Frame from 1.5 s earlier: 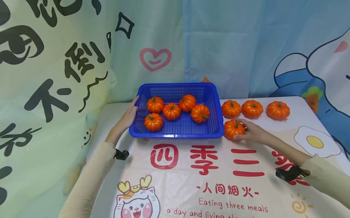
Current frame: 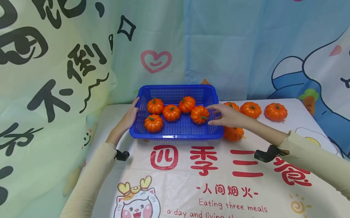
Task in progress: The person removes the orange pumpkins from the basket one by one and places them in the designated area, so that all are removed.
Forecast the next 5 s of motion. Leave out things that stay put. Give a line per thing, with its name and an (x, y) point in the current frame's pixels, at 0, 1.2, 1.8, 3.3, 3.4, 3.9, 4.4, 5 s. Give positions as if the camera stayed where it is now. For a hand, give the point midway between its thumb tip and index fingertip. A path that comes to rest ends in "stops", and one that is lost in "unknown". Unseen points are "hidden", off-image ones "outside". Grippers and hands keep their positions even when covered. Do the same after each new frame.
small orange pumpkin: (200, 115) (196, 126) (200, 119) (257, 112) (260, 115) (259, 128) (259, 131) (259, 131)
right hand: (211, 115) (199, 124) (203, 118) (259, 111) (261, 114) (261, 127) (260, 129) (260, 129)

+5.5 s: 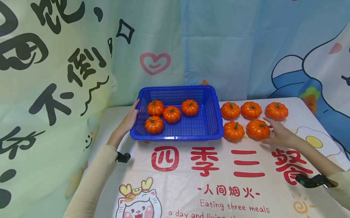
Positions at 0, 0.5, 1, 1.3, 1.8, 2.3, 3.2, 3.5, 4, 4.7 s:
small orange pumpkin: (190, 108) (190, 108) (190, 108) (190, 108) (190, 108) (190, 108) (188, 107) (188, 107) (187, 107) (192, 117)
right hand: (263, 129) (259, 121) (221, 126) (210, 121) (202, 110) (197, 104) (193, 105) (193, 105) (192, 104) (199, 112)

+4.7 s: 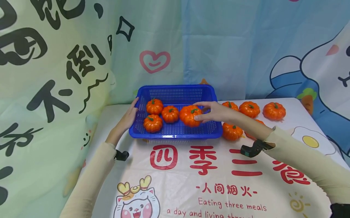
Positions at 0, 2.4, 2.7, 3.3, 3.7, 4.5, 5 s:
small orange pumpkin: (191, 116) hidden (282, 130) stops

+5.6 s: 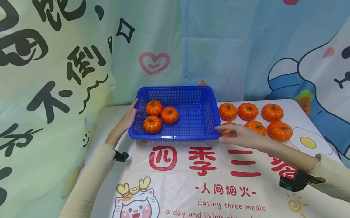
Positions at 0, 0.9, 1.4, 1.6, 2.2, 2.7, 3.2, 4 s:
small orange pumpkin: (170, 115) (170, 115) (170, 116) (169, 116) (169, 116) (169, 111) (170, 115) (178, 145)
right hand: (220, 132) (175, 110) (172, 113) (172, 113) (172, 112) (172, 108) (174, 111) (183, 140)

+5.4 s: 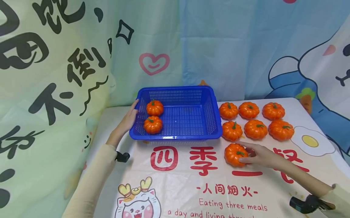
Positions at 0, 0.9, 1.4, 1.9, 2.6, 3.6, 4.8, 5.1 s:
right hand: (239, 150) (238, 150) (242, 144) (230, 148) (212, 156) (193, 136) (162, 103) (159, 105)

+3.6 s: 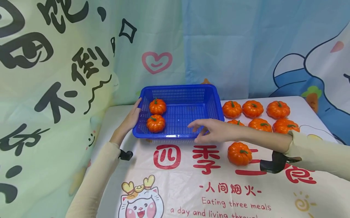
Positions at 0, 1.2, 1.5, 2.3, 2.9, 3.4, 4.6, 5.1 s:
small orange pumpkin: (157, 107) (157, 107) (157, 107) (160, 105) (167, 105) (171, 126) (203, 149) (245, 145)
right hand: (195, 135) (165, 101) (162, 104) (164, 103) (171, 102) (175, 121) (207, 144) (252, 138)

